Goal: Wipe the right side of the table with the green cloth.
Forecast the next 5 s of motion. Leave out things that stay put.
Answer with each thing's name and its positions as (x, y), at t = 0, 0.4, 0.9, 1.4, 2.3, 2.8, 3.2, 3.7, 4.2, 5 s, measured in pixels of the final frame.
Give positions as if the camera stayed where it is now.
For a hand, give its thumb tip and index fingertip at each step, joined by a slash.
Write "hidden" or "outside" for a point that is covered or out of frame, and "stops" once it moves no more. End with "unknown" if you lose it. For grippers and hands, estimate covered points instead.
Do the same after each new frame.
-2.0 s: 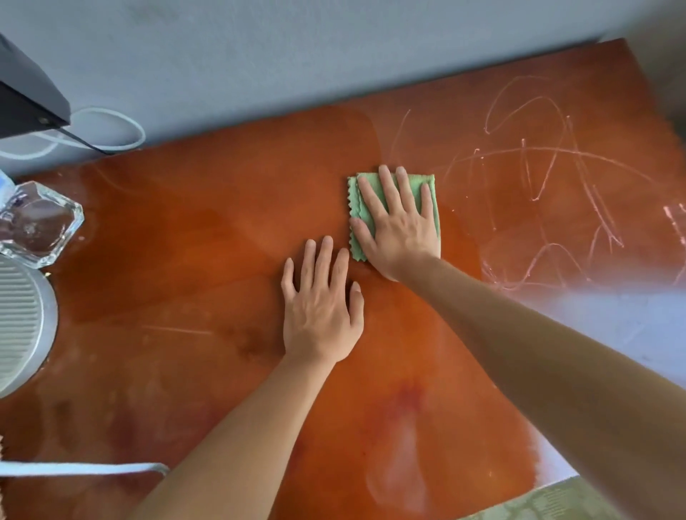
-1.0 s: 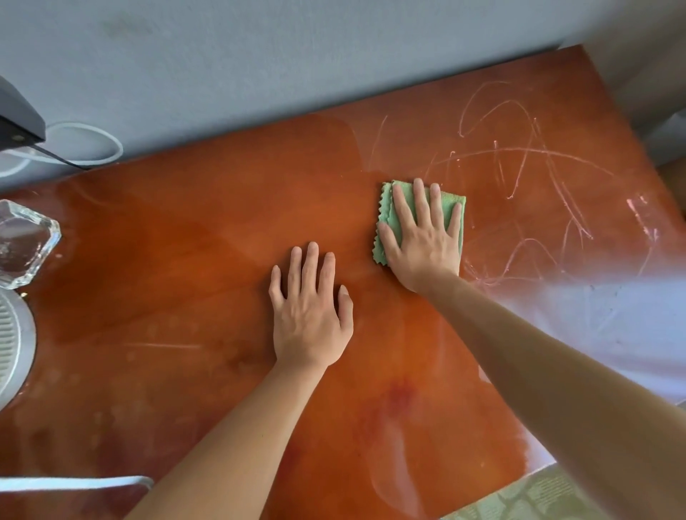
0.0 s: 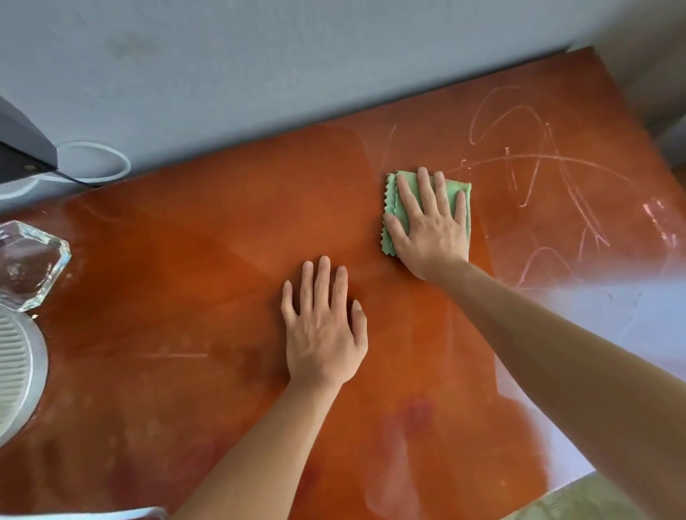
green cloth: (427, 213) (411, 270) (363, 181) (394, 206) (413, 127) (467, 217) (456, 163) (451, 147) (464, 238) (477, 311)
left hand: (353, 301)/(334, 267) (353, 301)/(336, 268) (352, 302)/(335, 269) (365, 258)/(348, 233) (371, 247)/(345, 226) stops
right hand: (390, 214)/(405, 176) (373, 272)/(384, 231) (327, 184)/(335, 148) (360, 212)/(361, 175) (382, 132)/(380, 100) (433, 221)/(436, 185) (424, 164)/(429, 131) (420, 149)/(424, 116) (429, 247)/(428, 209) (443, 328)/(440, 282)

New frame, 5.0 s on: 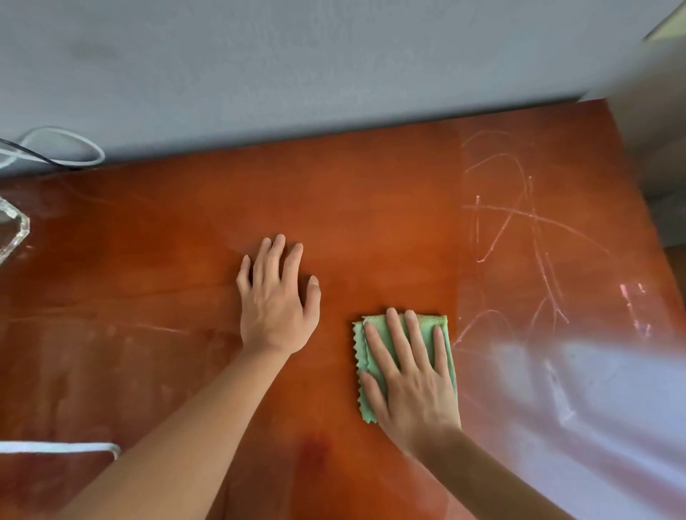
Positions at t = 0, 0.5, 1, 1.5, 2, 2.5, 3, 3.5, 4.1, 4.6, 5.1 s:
green cloth: (404, 362) (386, 284) (416, 438) (420, 380) (403, 518) (460, 513) (449, 342) outside (445, 323) (448, 399) (455, 253)
left hand: (308, 274)/(292, 246) (309, 275)/(294, 248) (362, 404)/(361, 364) (361, 404)/(361, 364) (361, 406)/(359, 364) (363, 406)/(360, 363) (361, 405)/(360, 364) (362, 405)/(359, 364) (362, 407)/(361, 365) (366, 380)/(370, 354) (395, 307)/(389, 273)
right hand: (367, 371)/(375, 324) (348, 285)/(363, 244) (374, 445)/(382, 393) (381, 382)/(394, 335) (360, 516)/(374, 462) (419, 502)/(435, 449) (411, 336)/(429, 294) (412, 513)/(429, 459) (407, 319)/(424, 279) (411, 402)/(419, 353) (421, 255)/(429, 216)

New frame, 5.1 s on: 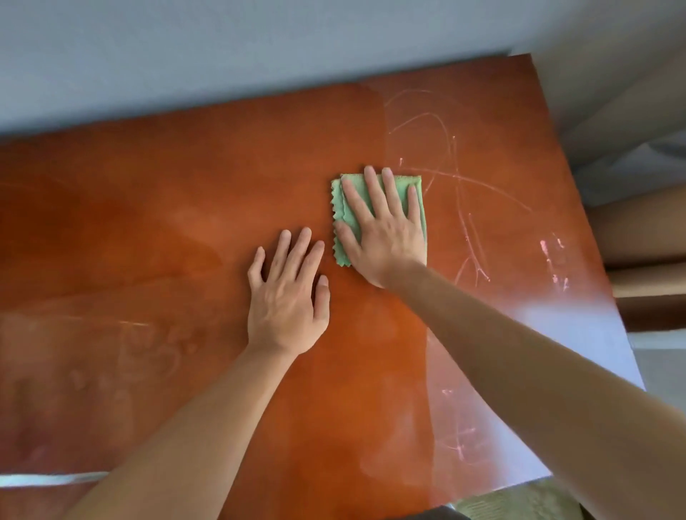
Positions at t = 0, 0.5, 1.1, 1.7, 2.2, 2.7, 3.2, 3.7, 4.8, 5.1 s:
green cloth: (378, 218) (384, 286) (374, 176) (378, 195) (387, 215) (385, 119) (366, 157) (421, 108) (430, 195) (440, 201)
left hand: (318, 276)/(314, 242) (318, 274)/(313, 244) (318, 275)/(314, 244) (323, 276)/(316, 245) (325, 264)/(317, 240) (335, 208)/(325, 184) stops
right hand: (342, 222)/(352, 181) (348, 293)/(356, 249) (337, 178)/(351, 140) (341, 196)/(353, 159) (351, 216)/(365, 177) (350, 118)/(364, 83) (331, 158)/(343, 121) (389, 109)/(399, 75) (396, 193)/(412, 155) (404, 197)/(420, 161)

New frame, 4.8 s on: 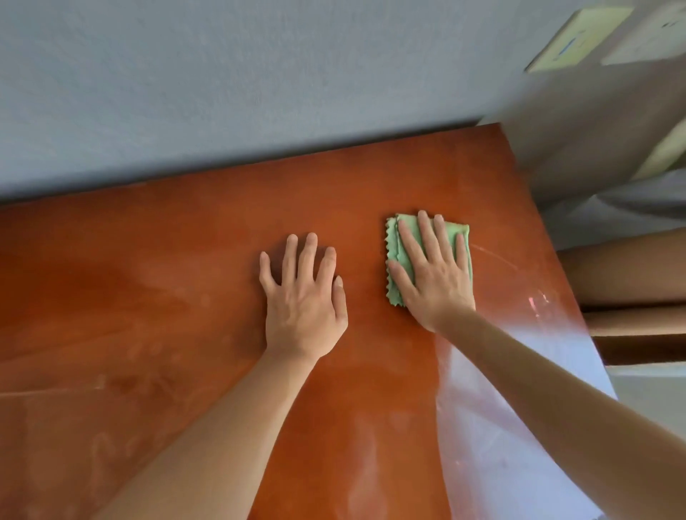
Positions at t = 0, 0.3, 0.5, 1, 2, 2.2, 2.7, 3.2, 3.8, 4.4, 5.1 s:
green cloth: (428, 259) (437, 265) (441, 201) (440, 263) (428, 317) (426, 321) (436, 351) (460, 344) (459, 421) (457, 432) outside
left hand: (335, 278)/(325, 251) (334, 277)/(323, 251) (331, 277)/(320, 250) (333, 282)/(327, 262) (362, 323)/(348, 292) (362, 322)/(348, 291) (366, 323)/(350, 291) (369, 324)/(351, 291) (368, 345)/(364, 316) (391, 439)/(381, 395) (392, 441)/(381, 396)
right hand: (395, 259)/(406, 220) (403, 262)/(414, 225) (409, 197)/(421, 164) (406, 266)/(412, 226) (394, 327)/(394, 281) (391, 333)/(390, 287) (402, 356)/(407, 310) (425, 344)/(432, 301) (423, 422)/(431, 371) (419, 433)/(428, 381) outside/(412, 481)

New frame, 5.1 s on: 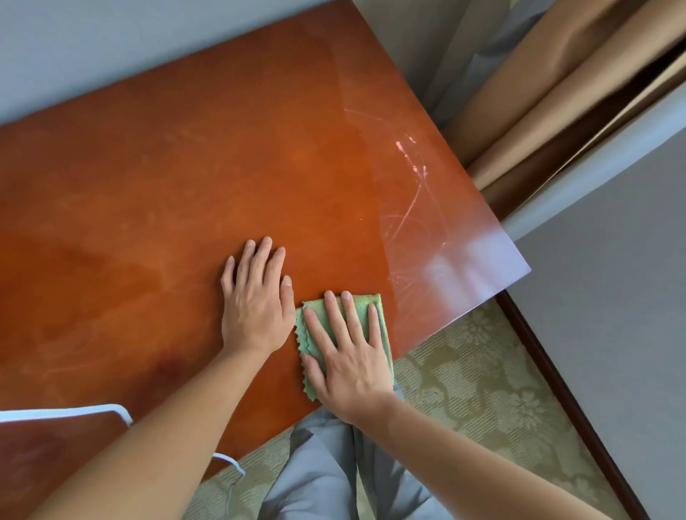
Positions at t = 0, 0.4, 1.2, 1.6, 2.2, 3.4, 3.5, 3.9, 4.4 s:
green cloth: (343, 343) (414, 307) (390, 238) (381, 228) (389, 266) (415, 258) (405, 220) (399, 205) (406, 191)
left hand: (283, 276)/(275, 250) (283, 276)/(274, 251) (332, 245)/(323, 220) (331, 245)/(323, 220) (334, 246)/(324, 220) (359, 239)/(351, 215) stops
right hand: (307, 354)/(311, 308) (385, 317)/(386, 277) (356, 243)/(359, 207) (350, 234)/(353, 198) (354, 272)/(358, 234) (382, 269)/(379, 232) (373, 227)/(372, 192) (370, 215)/(366, 180) (377, 201)/(372, 168)

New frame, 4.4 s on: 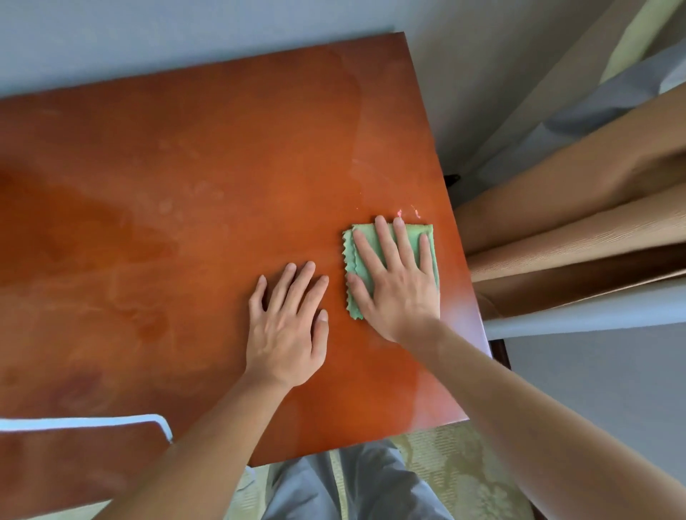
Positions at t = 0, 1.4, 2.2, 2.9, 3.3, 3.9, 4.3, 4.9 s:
green cloth: (390, 269) (367, 188) (375, 104) (366, 74) (324, 75) (392, 105) (396, 105) (408, 193)
left hand: (318, 309)/(318, 276) (322, 307)/(320, 277) (326, 175)/(319, 149) stops
right hand: (353, 272)/(363, 231) (333, 191)/(341, 153) (343, 102)/(353, 70) (335, 78)/(346, 44) (293, 80)/(297, 48) (365, 111)/(375, 75) (370, 109)/(377, 75) (379, 199)/(389, 161)

